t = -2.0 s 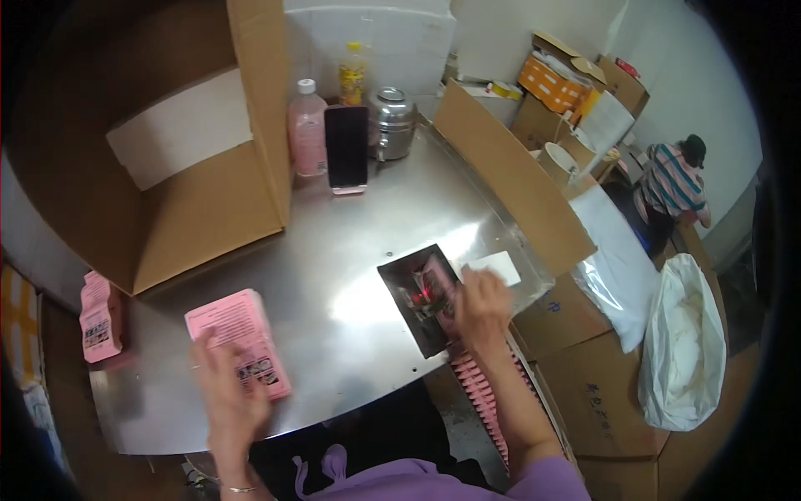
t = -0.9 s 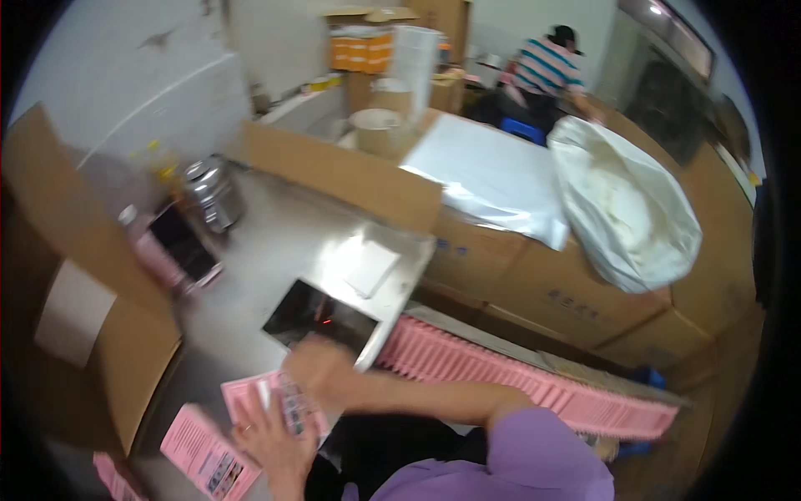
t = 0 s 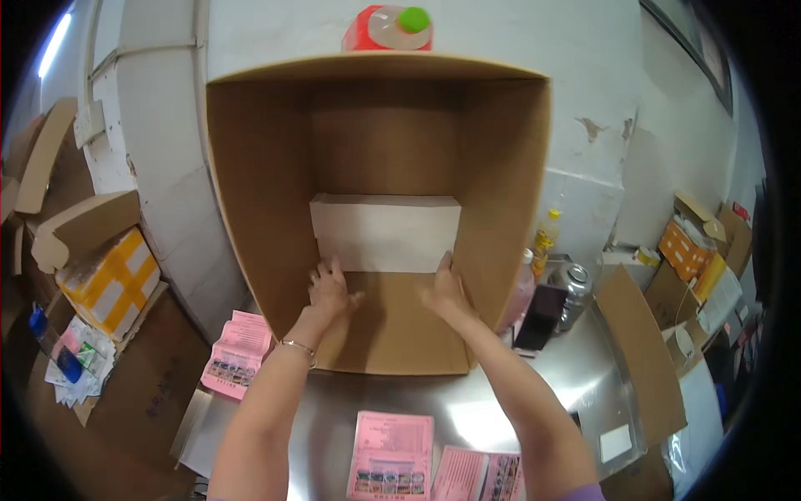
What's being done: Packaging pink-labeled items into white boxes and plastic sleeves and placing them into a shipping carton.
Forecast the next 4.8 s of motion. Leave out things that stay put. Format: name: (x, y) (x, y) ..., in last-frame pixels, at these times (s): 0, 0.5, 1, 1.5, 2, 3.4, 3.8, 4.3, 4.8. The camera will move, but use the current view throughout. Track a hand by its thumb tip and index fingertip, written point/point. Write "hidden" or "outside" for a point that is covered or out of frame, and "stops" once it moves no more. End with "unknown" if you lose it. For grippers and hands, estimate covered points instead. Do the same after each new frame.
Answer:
long block of white tissues: (386, 219) (374, 220) (381, 220) (382, 228) (501, 382) (511, 391) (494, 391) hidden hidden
stack of white tissues: hidden hidden hidden hidden hidden hidden hidden (576, 369) (633, 379)
stack of white tissues: hidden hidden hidden hidden hidden hidden hidden (491, 402) (543, 371)
left hand: (360, 295)/(338, 258) (341, 223)/(304, 204) (347, 223)/(322, 195) (336, 238)/(314, 199) (430, 400)/(409, 347) (464, 386)/(432, 351) (472, 382)/(428, 356) (483, 408)/(441, 360) (525, 356)/(521, 358)
right hand: (425, 281)/(453, 245) (420, 223)/(447, 212) (419, 224)/(445, 197) (430, 252)/(464, 234) (540, 390)/(573, 346) (524, 412)/(547, 385) (530, 418)/(540, 378) (544, 400)/(546, 380) (604, 436)/(606, 424)

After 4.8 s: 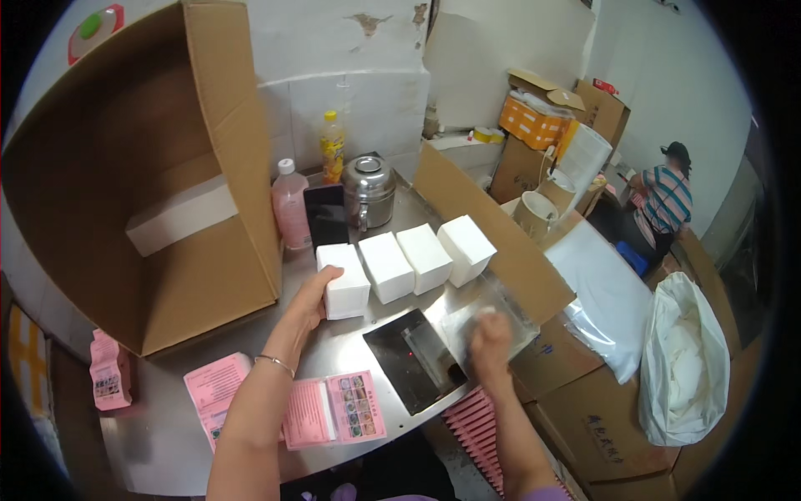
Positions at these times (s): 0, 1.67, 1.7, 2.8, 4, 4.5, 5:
pink printed tissue wrapper: (333, 410) (333, 394) (334, 396) (412, 359) hidden hidden hidden
stack of pink printed wrappers: (219, 395) (219, 395) (219, 395) (233, 399) (143, 391) (150, 427) (143, 442)
stack of white tissues: (343, 279) (437, 223) stops
clear plastic sleeve: hidden hidden hidden (610, 301) (603, 271) (247, 412) (271, 406)
left hand: (336, 267)/(343, 270) (356, 424)/(329, 403) (358, 422)/(330, 402) (295, 416)/(274, 387) (184, 431)/(168, 407) (202, 440)/(183, 425) (204, 453)/(175, 438)
right hand: (481, 326)/(479, 313) (479, 308)/(483, 302) (480, 307)/(484, 301) (420, 369)/(423, 370) (625, 233)/(622, 225) (283, 449)/(280, 446) (315, 452)/(315, 449)

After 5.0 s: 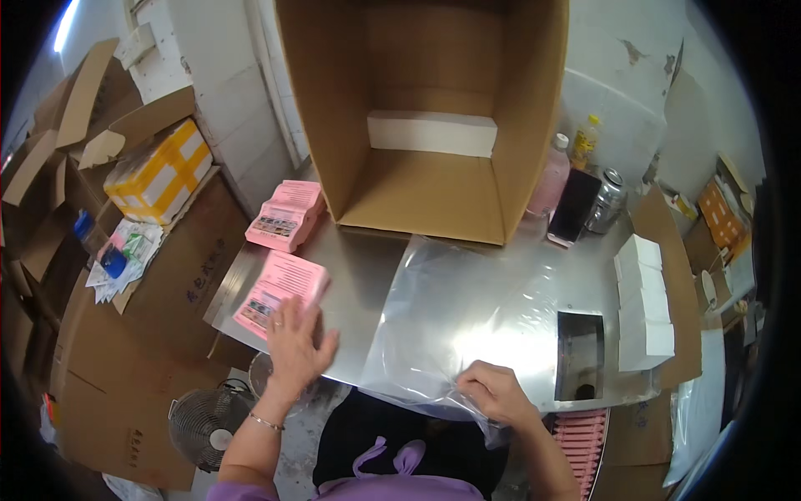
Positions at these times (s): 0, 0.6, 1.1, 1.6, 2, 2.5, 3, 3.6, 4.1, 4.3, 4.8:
clear plastic sleeve: (451, 328) (450, 323) (450, 307) (456, 290) (460, 292) (449, 288) (453, 292) (462, 304) stops
left hand: (334, 337)/(317, 309) (409, 360)/(402, 312) (423, 315)/(424, 269) (459, 333)/(459, 326) (455, 298)/(448, 293) (376, 322)/(368, 291) (349, 285)/(357, 272) (336, 285)/(343, 277) (490, 491)/(502, 492) outside outside
right hand: (460, 388)/(460, 385) (474, 385)/(486, 348) (463, 341)/(475, 297) (476, 316)/(485, 286) (477, 335)/(480, 320) (519, 343)/(525, 325) (542, 330)/(540, 316) (587, 403)/(589, 390) outside outside outside

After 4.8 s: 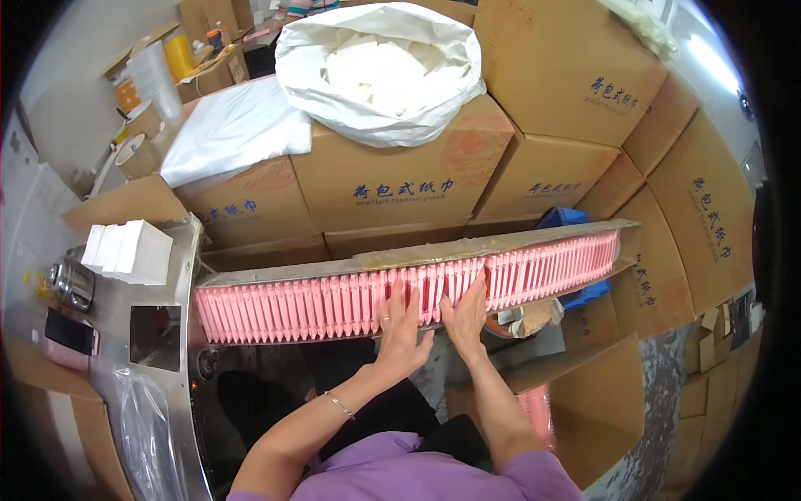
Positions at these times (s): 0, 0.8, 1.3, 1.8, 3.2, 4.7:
clear plastic sleeve: (145, 432) (145, 432) (145, 432) (145, 432) (145, 432) (141, 454)
row of pink tissue packs: (400, 297) (400, 297) (400, 297) (379, 302) (244, 398) (156, 465)
left hand: (427, 334)/(413, 290) (395, 324)/(358, 290) (352, 328)/(335, 300) (309, 326)/(269, 309) (241, 462)/(187, 464) outside
right hand: (445, 298)/(483, 270) (450, 298)/(488, 270) (454, 298)/(489, 271) (459, 295)/(489, 268) (310, 377)/(319, 294) (149, 391)/(153, 376)

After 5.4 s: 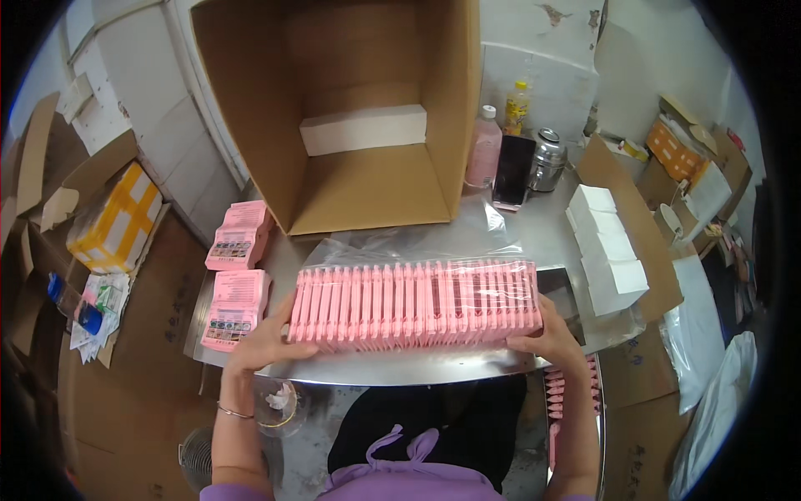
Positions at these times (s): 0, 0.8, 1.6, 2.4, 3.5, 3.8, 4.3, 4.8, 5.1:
clear plastic sleeve: (413, 288) (428, 274) hidden (540, 352) stops
row of pink tissue packs: (414, 303) (438, 262) hidden (551, 349) stops
row of pink tissue packs: hidden hidden outside outside (580, 500) stops
left hand: (314, 335)/(299, 300) (315, 326)/(311, 294) outside outside/(557, 487) (553, 453)/(579, 407) (551, 450)/(577, 404) (550, 446)/(577, 402) (551, 442)/(579, 400) (551, 439)/(578, 396)
right hand: (512, 327)/(515, 304) (477, 311)/(490, 279) unknown

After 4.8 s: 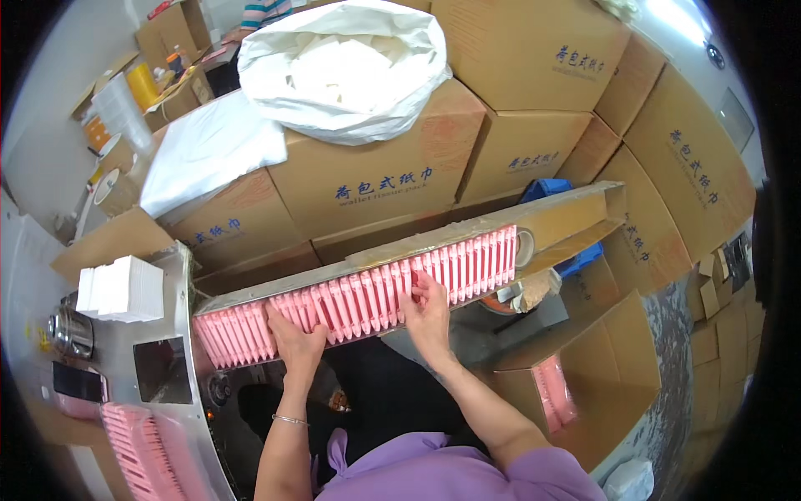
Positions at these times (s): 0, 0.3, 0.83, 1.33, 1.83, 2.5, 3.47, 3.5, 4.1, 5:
clear plastic sleeve: (153, 453) (153, 453) (153, 453) (153, 453) (153, 453) (153, 453) outside outside outside (127, 481)
row of pink tissue packs: (140, 453) (140, 453) (140, 453) (140, 453) (140, 453) (140, 453) outside outside outside (143, 484)
row of pink tissue packs: (386, 294) (380, 294) (384, 295) (388, 296) (390, 302) (283, 400) (193, 500) (193, 500) outside outside
left hand: (315, 327)/(265, 303) (313, 327)/(262, 304) (309, 327)/(260, 303) (335, 326)/(274, 301) (342, 329)/(283, 304) (284, 459)/(211, 469) outside outside outside unknown
right hand: (400, 299)/(420, 271) (428, 277)/(456, 257) (455, 284)/(454, 259) (445, 278)/(468, 241) (438, 289)/(462, 249) (361, 369)/(358, 294) (169, 422)/(159, 401) (166, 414)/(155, 391) (195, 397)/(175, 386) (64, 274)/(71, 267)

